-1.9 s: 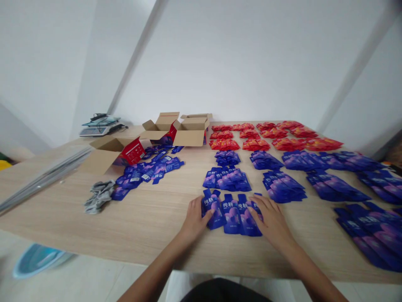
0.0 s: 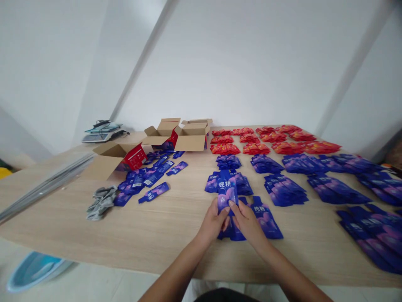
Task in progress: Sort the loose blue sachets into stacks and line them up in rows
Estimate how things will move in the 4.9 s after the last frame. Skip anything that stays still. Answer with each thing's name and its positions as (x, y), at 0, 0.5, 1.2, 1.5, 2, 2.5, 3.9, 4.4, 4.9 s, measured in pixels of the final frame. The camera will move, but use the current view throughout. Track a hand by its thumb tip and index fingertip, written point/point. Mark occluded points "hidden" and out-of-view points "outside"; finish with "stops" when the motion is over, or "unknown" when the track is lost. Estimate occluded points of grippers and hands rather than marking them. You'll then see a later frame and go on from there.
bunch of blue sachets: (250, 218) (250, 218) (250, 218) (250, 218) (242, 217) (244, 214) (242, 215) (242, 216) (238, 216)
blue sachet: (227, 195) (251, 220) hidden hidden hidden hidden hidden hidden hidden
blue sachet: (155, 193) (156, 192) (224, 209) (231, 205) (270, 210) (270, 211) (267, 213) (272, 218) (266, 212)
left hand: (232, 207)/(231, 204) (167, 193)/(163, 188) (216, 208)/(222, 199) (235, 211)/(232, 205) (221, 212)/(217, 200) (244, 232)/(241, 208) (240, 231)/(242, 216) (221, 225)/(219, 209) (218, 223)/(217, 209)
right hand: (228, 201)/(227, 210) (257, 219)/(261, 237) (228, 210)/(225, 219) (234, 211)/(233, 223) (272, 212)/(280, 231) (277, 217)/(283, 234) (259, 228)/(256, 213) (236, 237)/(228, 219) (260, 222)/(252, 211)

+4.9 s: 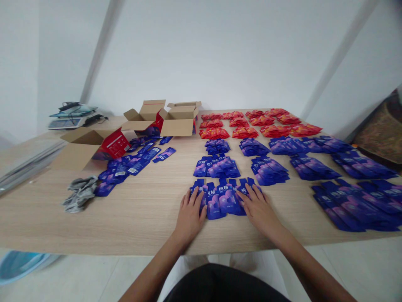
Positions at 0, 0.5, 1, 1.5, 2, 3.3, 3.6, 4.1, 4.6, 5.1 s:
bunch of blue sachets: (225, 199) (225, 200) (226, 199) (228, 198) (234, 199) (239, 198) (239, 198) (227, 199) (222, 202) (228, 207)
blue sachet: (251, 193) (254, 193) (258, 196) (261, 198) (261, 198) (261, 198) (261, 198) hidden hidden hidden
left hand: (206, 206)/(205, 193) (205, 207)/(205, 193) (206, 207)/(205, 193) (200, 203)/(198, 189) (184, 184)/(181, 174) (213, 202)/(208, 198) (210, 201)/(208, 203) (205, 201)/(198, 192) (219, 204)/(219, 195) (230, 202)/(227, 192)
right hand: (246, 202)/(238, 192) (238, 209)/(238, 190) (236, 204)/(232, 189) (234, 212)/(225, 198) (210, 220)/(201, 203) (211, 192)/(210, 200) (215, 197)/(217, 206) (247, 195)/(255, 186) (234, 202)/(233, 189) (235, 200)/(235, 189)

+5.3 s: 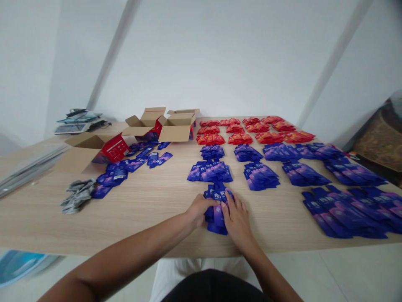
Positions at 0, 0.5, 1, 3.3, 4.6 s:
bunch of blue sachets: (217, 210) (221, 217) (221, 216) (219, 200) (230, 204)
left hand: (221, 204)/(220, 199) (230, 208)/(230, 201) (225, 211)/(218, 197) (214, 215)/(213, 188) (227, 217)/(225, 190)
right hand: (224, 205)/(226, 192) (230, 207)/(227, 195) (226, 210)/(226, 196) (219, 215)/(224, 188) (227, 211)/(237, 191)

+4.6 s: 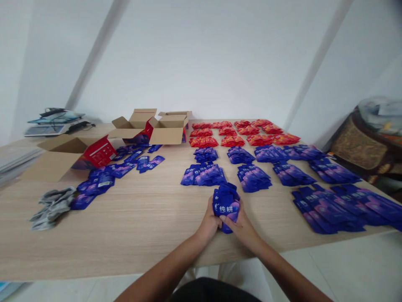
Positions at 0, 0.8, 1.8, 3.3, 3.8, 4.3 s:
bunch of blue sachets: (226, 207) (273, 214) stops
left hand: (224, 221)/(220, 193) (281, 226)/(265, 206) (281, 242)/(270, 203) (283, 249)/(270, 205) unknown
right hand: (223, 215)/(232, 194) (275, 206)/(278, 197) (294, 198)/(296, 194) (324, 174)/(318, 180) unknown

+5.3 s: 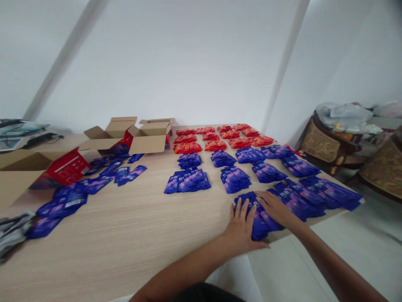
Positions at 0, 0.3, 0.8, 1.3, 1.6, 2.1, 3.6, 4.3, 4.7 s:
blue sachet: hidden hidden hidden (98, 187) (122, 184) (118, 198) (176, 211) (170, 212) (161, 217)
blue sachet: hidden hidden hidden hidden hidden (123, 214) hidden (174, 201) (164, 196)
blue sachet: hidden hidden (40, 229) (57, 224) (73, 225) stops
right hand: (259, 198)/(254, 194) (245, 193)/(242, 183) (186, 197)/(180, 192) (185, 200)/(179, 196) (186, 202)/(178, 198) (187, 203)/(178, 202) (185, 198)/(182, 198) (183, 204)/(184, 205) (173, 214)/(175, 221)

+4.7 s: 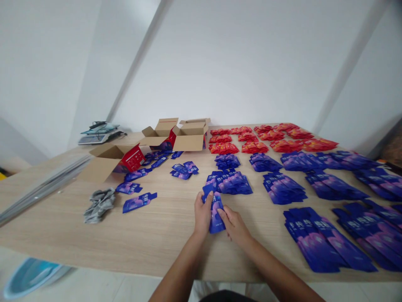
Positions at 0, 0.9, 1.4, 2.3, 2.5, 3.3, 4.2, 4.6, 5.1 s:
blue sachet: (216, 213) (223, 198) (231, 214) (243, 212) (247, 223) stops
blue sachet: (209, 192) (220, 182) (227, 198) hidden hidden hidden hidden hidden hidden
blue sachet: (192, 168) (192, 168) (192, 168) (192, 185) (193, 186) (225, 217) (221, 216) (220, 221) (223, 220)
blue sachet: (180, 169) (180, 169) (180, 169) (174, 183) (175, 187) (175, 187) (175, 187) (178, 186) (180, 179)
blue sachet: (181, 174) (181, 174) (180, 172) (170, 192) (167, 202) stops
left hand: (212, 192)/(211, 197) (226, 207)/(223, 207) (188, 179)/(184, 174) (193, 196)/(191, 185) (193, 193)/(194, 183) (219, 190)/(226, 202) (214, 222)/(213, 209) (188, 194)/(185, 181) (180, 180)/(183, 179)
right hand: (218, 211)/(219, 218) (225, 203)/(225, 203) (237, 217)/(236, 217) (241, 227)/(238, 208) (240, 228)/(237, 210) (229, 214)/(219, 233) (230, 217)/(231, 223) (214, 254)/(213, 227) (218, 238)/(220, 213)

